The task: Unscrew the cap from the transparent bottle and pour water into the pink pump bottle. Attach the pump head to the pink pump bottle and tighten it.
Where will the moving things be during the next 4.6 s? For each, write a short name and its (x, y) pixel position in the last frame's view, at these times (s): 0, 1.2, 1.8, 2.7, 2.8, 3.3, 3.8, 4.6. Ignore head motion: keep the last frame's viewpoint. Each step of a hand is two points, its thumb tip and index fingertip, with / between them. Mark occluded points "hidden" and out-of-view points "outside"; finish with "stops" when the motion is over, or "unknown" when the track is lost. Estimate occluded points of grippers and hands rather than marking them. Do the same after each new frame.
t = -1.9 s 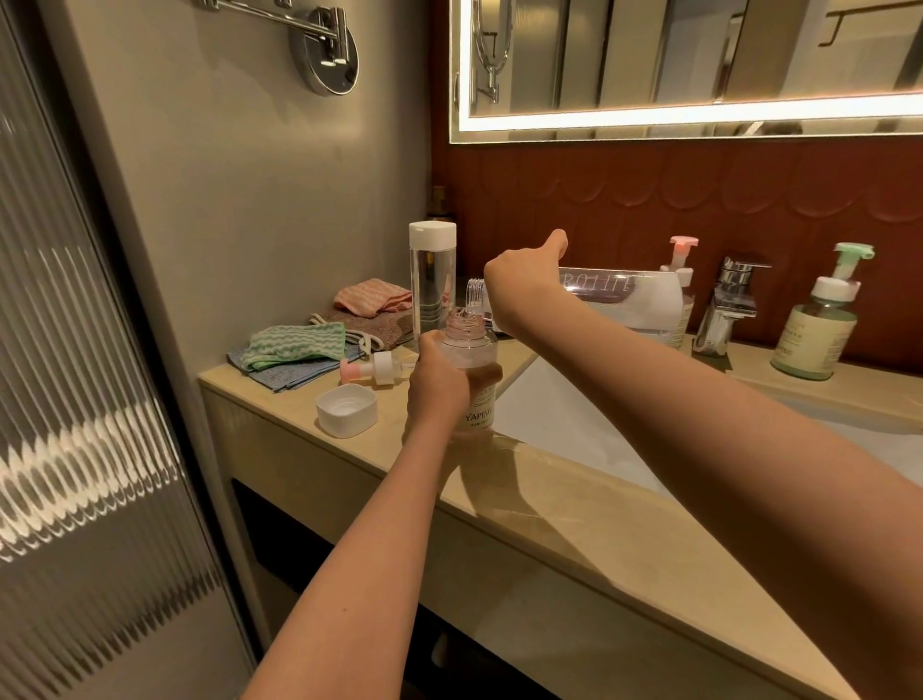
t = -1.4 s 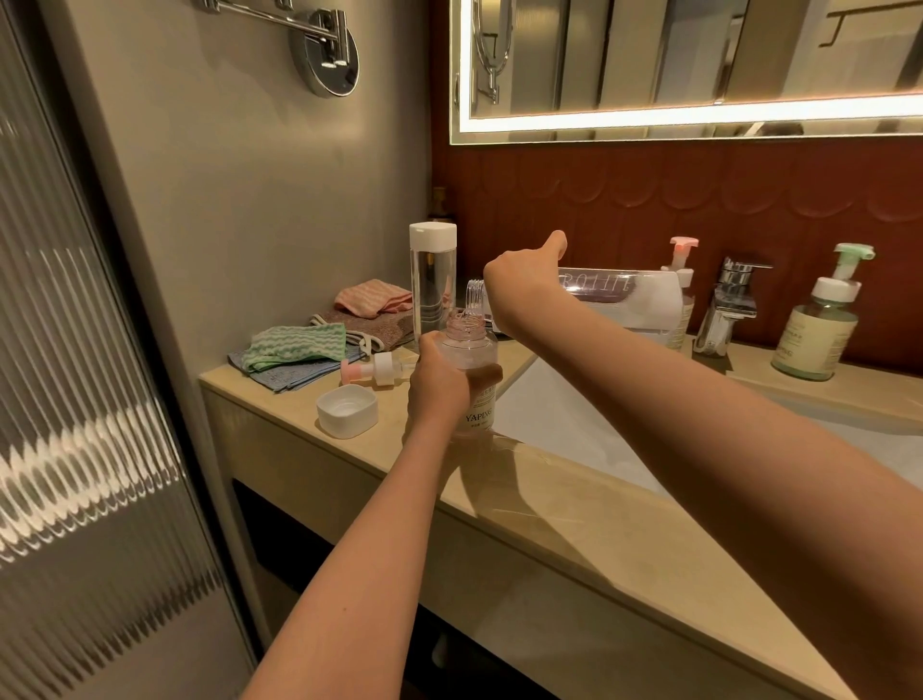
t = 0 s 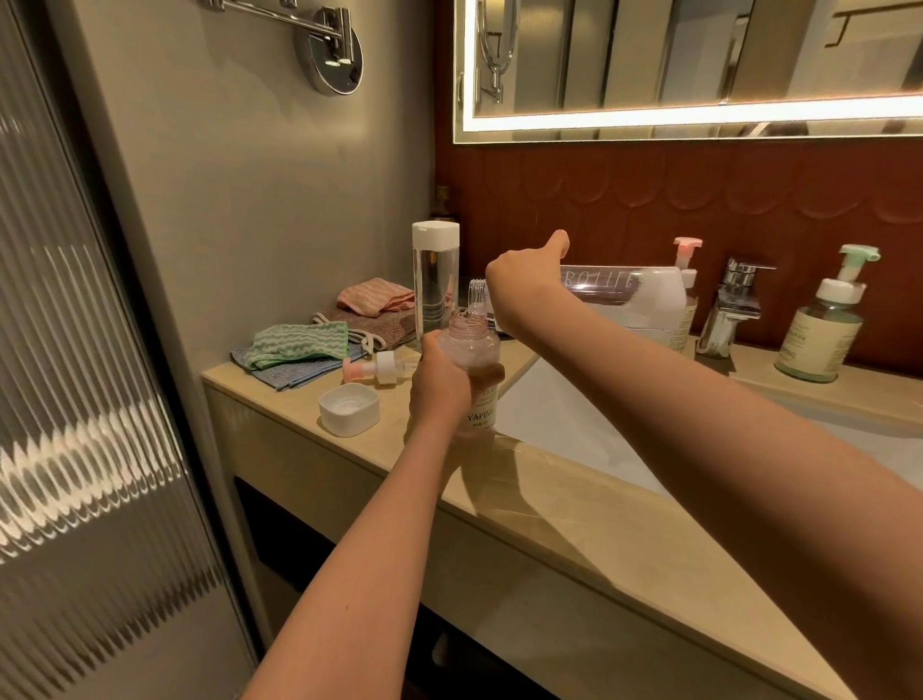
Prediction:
pink pump bottle: (475, 384) (474, 384) (474, 383) (476, 383) (475, 384) (473, 384) (456, 390) (455, 390)
transparent water bottle: (591, 300) (591, 299) (591, 300) (591, 305) (590, 306) (557, 358) (504, 321) (473, 313)
left hand: (477, 359)/(444, 331) (472, 358)/(445, 331) (484, 361)/(445, 332) (499, 363)/(446, 334) (499, 363)/(446, 334) (499, 365)/(446, 334) (487, 369)/(436, 335) (387, 382)/(382, 355)
right hand: (512, 297)/(509, 290) (509, 298)/(508, 290) (514, 299)/(508, 287) (516, 303)/(517, 294) (515, 304)/(515, 294) (523, 345)/(528, 317) (463, 294)/(502, 281) (446, 296)/(492, 274)

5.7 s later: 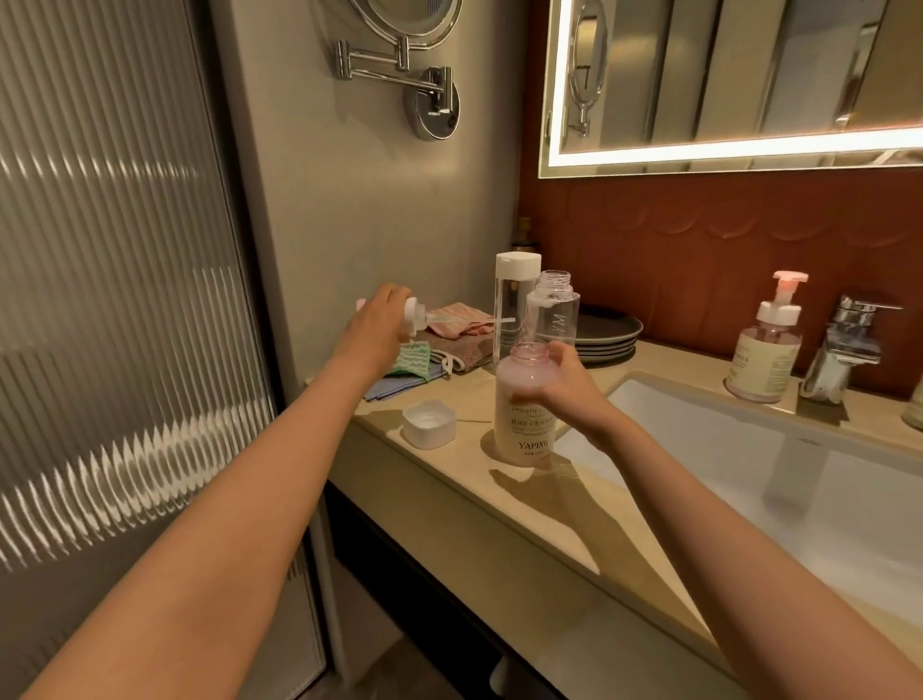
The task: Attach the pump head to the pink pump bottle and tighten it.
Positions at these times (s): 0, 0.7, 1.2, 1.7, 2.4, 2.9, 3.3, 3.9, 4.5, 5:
pink and white pump head: (405, 313) (484, 265) (527, 312) (528, 327) (531, 327) (531, 325) (530, 325) (529, 326) (529, 327) (528, 334)
left hand: (398, 329)/(408, 294) (434, 330)/(486, 301) (483, 369)/(528, 359) (497, 363)/(521, 338) (544, 330)/(505, 308) (551, 335)/(512, 305) (550, 339)/(515, 306) (552, 341)/(519, 310) (542, 350)/(528, 303) (481, 419)/(460, 341)
right hand: (512, 399)/(539, 347) (497, 401)/(523, 375) (501, 403)/(524, 381) (500, 401)/(526, 378) (503, 400)/(526, 385) (501, 400)/(526, 386) (502, 399)/(528, 382) (502, 401)/(526, 384) (506, 404)/(523, 389) (509, 409)/(518, 379)

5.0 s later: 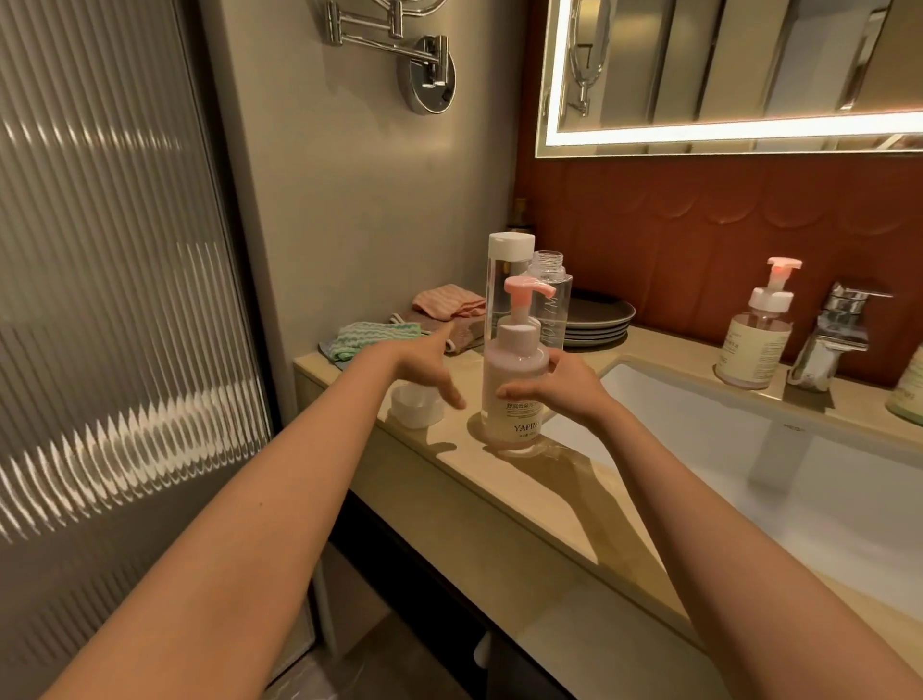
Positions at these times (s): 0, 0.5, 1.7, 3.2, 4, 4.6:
white bottle cap: (417, 406) (446, 339) (556, 245) (552, 251) (552, 254) (549, 261)
left hand: (470, 399)/(451, 321) (455, 363)/(440, 319) (571, 247)/(548, 253) (577, 260)/(573, 255) (579, 265)/(583, 260) (562, 268)/(553, 254)
right hand: (497, 390)/(508, 360) (561, 323)/(582, 290) (522, 307)/(542, 294) stops

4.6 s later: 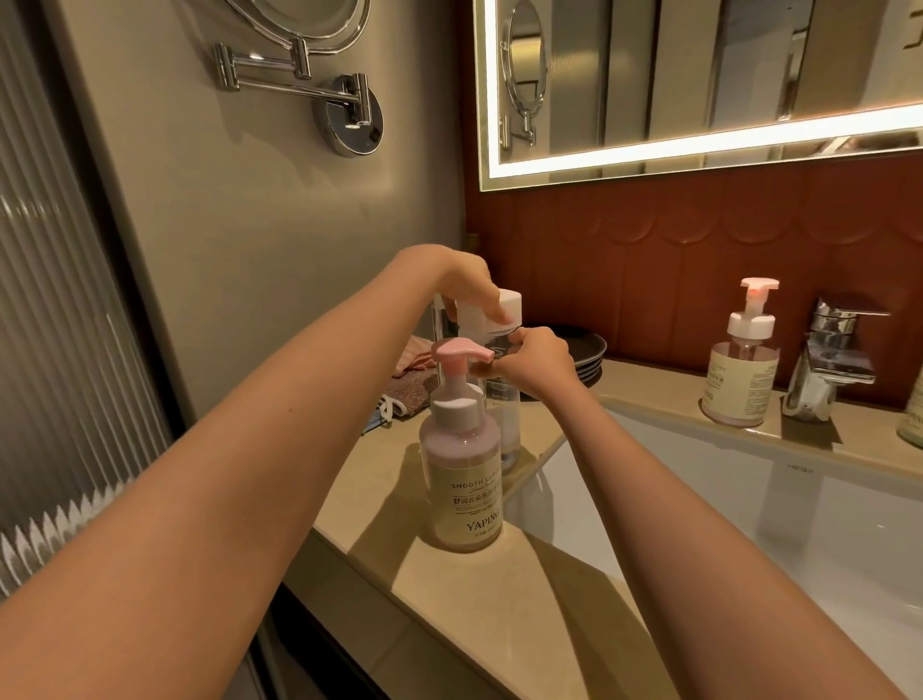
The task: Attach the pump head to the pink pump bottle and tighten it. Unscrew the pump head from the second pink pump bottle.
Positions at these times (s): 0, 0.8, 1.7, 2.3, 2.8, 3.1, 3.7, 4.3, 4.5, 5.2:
pink pump bottle: (463, 482) (463, 482) (463, 482) (483, 476) (622, 405) (641, 374) (662, 359) (688, 342) stops
transparent water bottle: (502, 393) (461, 383) (409, 374) stops
white bottle cap: (492, 310) (455, 311) (402, 301) stops
pink and white pump head: (456, 385) (456, 385) (456, 385) (484, 377) (624, 325) (642, 309) (660, 301) stops
pink pump bottle: (741, 369) (741, 369) (741, 369) (741, 369) (741, 369) (741, 369) (741, 369) (742, 362) (745, 363) (682, 360)
left hand: (508, 317)/(499, 300) (456, 366)/(452, 333) (401, 367)/(357, 337) (501, 483)/(474, 441) (627, 404)/(610, 372) (637, 378)/(623, 355) (646, 356)/(640, 333) (712, 350)/(718, 323) (727, 353)/(709, 330) (685, 333)/(658, 315)
right hand: (466, 363)/(493, 352) (451, 361)/(476, 332) (494, 416)/(463, 391) (489, 488)/(483, 453) (603, 420)/(633, 382) (622, 383)/(660, 363) (650, 366)/(680, 350) (734, 367)/(767, 333) (735, 375)/(803, 346) (646, 367)/(702, 352)

